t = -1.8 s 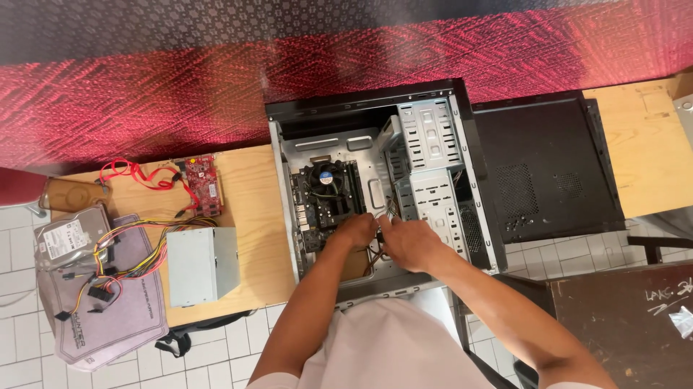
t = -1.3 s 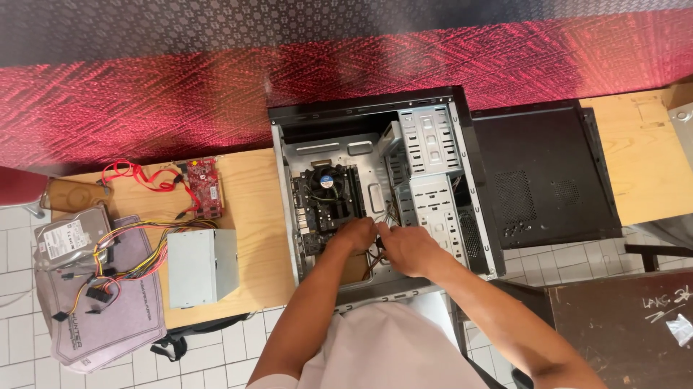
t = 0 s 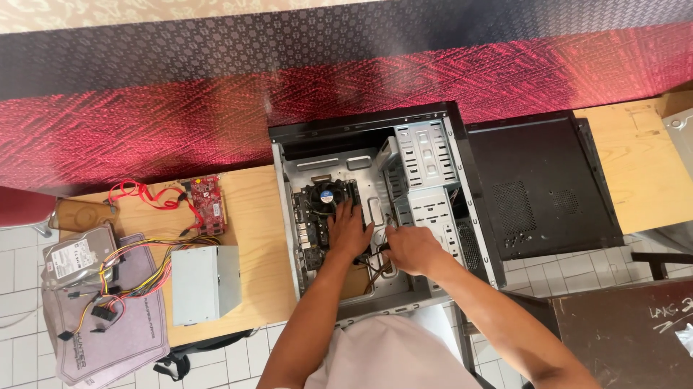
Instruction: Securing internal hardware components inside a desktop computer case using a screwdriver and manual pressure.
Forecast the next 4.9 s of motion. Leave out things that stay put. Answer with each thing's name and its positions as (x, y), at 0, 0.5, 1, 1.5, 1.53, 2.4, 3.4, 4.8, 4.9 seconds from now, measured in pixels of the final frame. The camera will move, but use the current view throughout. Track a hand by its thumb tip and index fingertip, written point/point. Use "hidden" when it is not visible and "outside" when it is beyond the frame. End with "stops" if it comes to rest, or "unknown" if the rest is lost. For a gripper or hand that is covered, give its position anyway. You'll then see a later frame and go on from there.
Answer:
right hand: (388, 253)/(393, 235) (384, 256)/(393, 240) (385, 267)/(390, 247) (385, 264)/(388, 243) (386, 260)/(390, 240) (387, 251)/(393, 233) (391, 259)/(388, 238) (385, 259)/(392, 236) (391, 263)/(391, 241)

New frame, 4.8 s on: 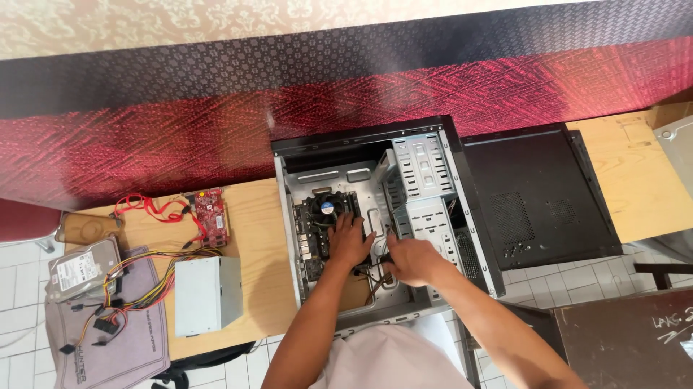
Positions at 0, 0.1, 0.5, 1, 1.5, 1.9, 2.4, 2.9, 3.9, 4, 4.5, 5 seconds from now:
left hand: (373, 233)/(362, 220) (373, 233)/(362, 220) (373, 233)/(362, 220) (374, 233)/(363, 219) (374, 234)/(362, 220) (373, 233)/(361, 220) (374, 232)/(362, 219) (373, 233)/(361, 220) (374, 233)/(363, 219) (376, 232)/(363, 219) (358, 205)/(344, 192) (344, 187)/(327, 179)
right hand: (386, 268)/(393, 247) (391, 272)/(392, 251) (390, 270)/(391, 248) (389, 257)/(396, 242) (389, 258)/(394, 241) (386, 264)/(392, 242) (387, 262)/(395, 247) (387, 253)/(397, 244) (388, 262)/(390, 255) (387, 264)/(390, 260) (388, 275)/(384, 272) (389, 273)/(390, 275)

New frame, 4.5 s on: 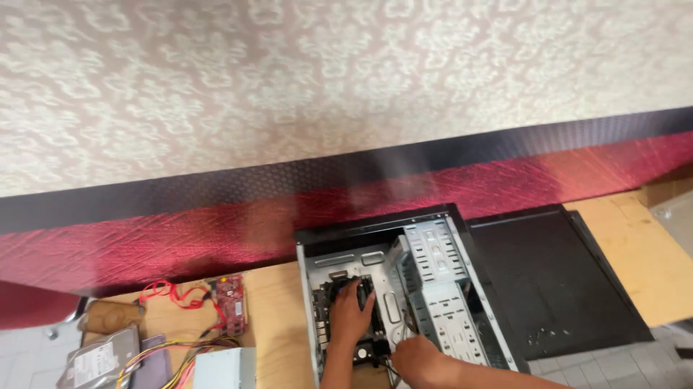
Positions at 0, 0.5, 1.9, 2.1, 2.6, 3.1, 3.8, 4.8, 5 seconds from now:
left hand: (373, 293)/(359, 279) (358, 275)/(342, 267) (363, 274)/(345, 265) (364, 274)/(345, 265) (363, 271)/(345, 263) (364, 272)/(347, 264) (370, 275)/(350, 265) stops
right hand: (407, 370)/(402, 367) (407, 368)/(409, 370) (415, 374)/(426, 380) (420, 367)/(428, 360) (430, 371)/(430, 377) (430, 375)/(427, 377) (426, 370)/(420, 373) (418, 362)/(423, 365) (420, 362)/(426, 370)

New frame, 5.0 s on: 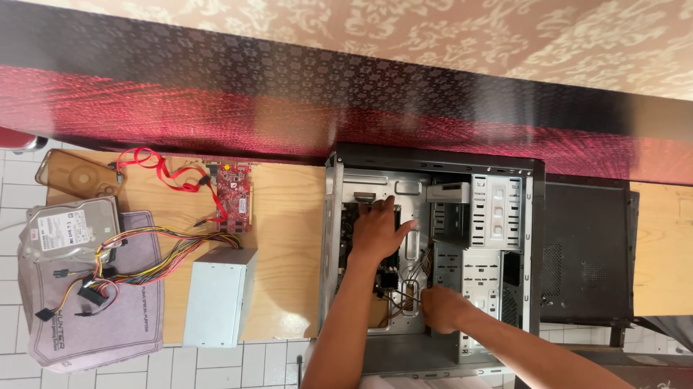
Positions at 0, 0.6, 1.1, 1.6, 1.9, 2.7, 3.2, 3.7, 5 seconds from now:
black and green handled screwdriver: (414, 299) (415, 301) (417, 304) (436, 320) (432, 326) (408, 302) (411, 301) hidden (530, 338)
left hand: (417, 222)/(390, 196) (418, 222)/(390, 198) (419, 224)/(391, 199) (418, 222)/(390, 198) (418, 223)/(390, 197) (428, 243)/(401, 215) (421, 240)/(397, 213) (419, 239)/(395, 213) (397, 244)/(385, 225)
right hand: (431, 313)/(435, 321) (424, 313)/(432, 320) (416, 310)/(438, 329) (417, 305)/(429, 323) (414, 305)/(428, 328) (408, 308)/(417, 311) (426, 308)/(430, 319) (416, 302)/(419, 315) (520, 328)/(521, 327)

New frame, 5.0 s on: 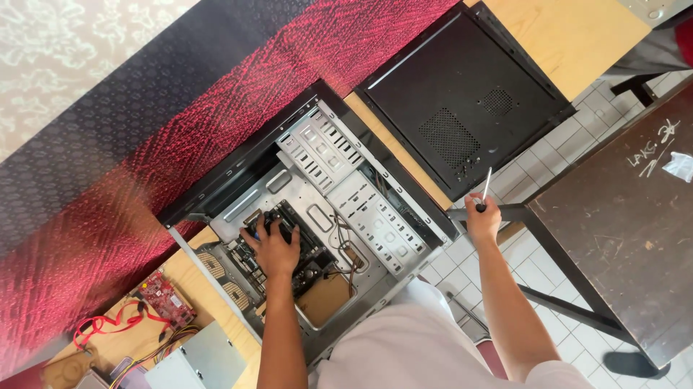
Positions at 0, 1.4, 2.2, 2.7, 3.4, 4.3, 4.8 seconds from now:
black and green handled screwdriver: (483, 199) (483, 167) (404, 204) (396, 209) (379, 227) (361, 238) (355, 228)
left hand: (296, 229)/(279, 223) (267, 239)/(238, 216) (229, 299)/(208, 269) (231, 326)/(196, 290) (314, 257)/(298, 238) (320, 241)/(328, 236) (296, 234)/(302, 232)
right hand: (468, 199)/(471, 196) (460, 164)/(458, 166) (379, 204)/(379, 204) (372, 211)/(371, 210) (358, 233)/(355, 233) (339, 245)/(329, 242) (344, 240)/(341, 231)

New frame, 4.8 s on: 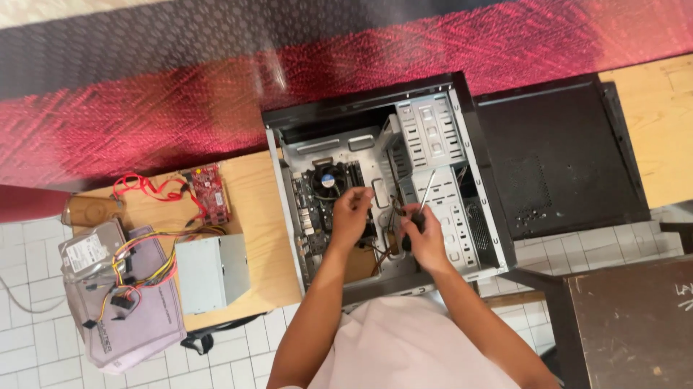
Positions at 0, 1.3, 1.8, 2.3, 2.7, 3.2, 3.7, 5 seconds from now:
black and green handled screwdriver: (419, 214) (411, 227) (417, 222) (427, 212) (440, 203) (440, 203) (440, 202) (421, 206)
left hand: (369, 191)/(372, 192) (368, 189)/(372, 202) (370, 189)/(373, 196) (373, 188)/(380, 200) (379, 192)/(388, 198) (380, 196)/(383, 193) (381, 194)/(385, 195) (362, 185)/(365, 187)
right hand: (404, 220)/(404, 210) (404, 226)/(408, 218) (410, 222)/(415, 216) (450, 204)/(449, 200) (476, 196)/(469, 195) (477, 196)/(470, 195) (478, 195)/(471, 193) (455, 198)/(443, 202)

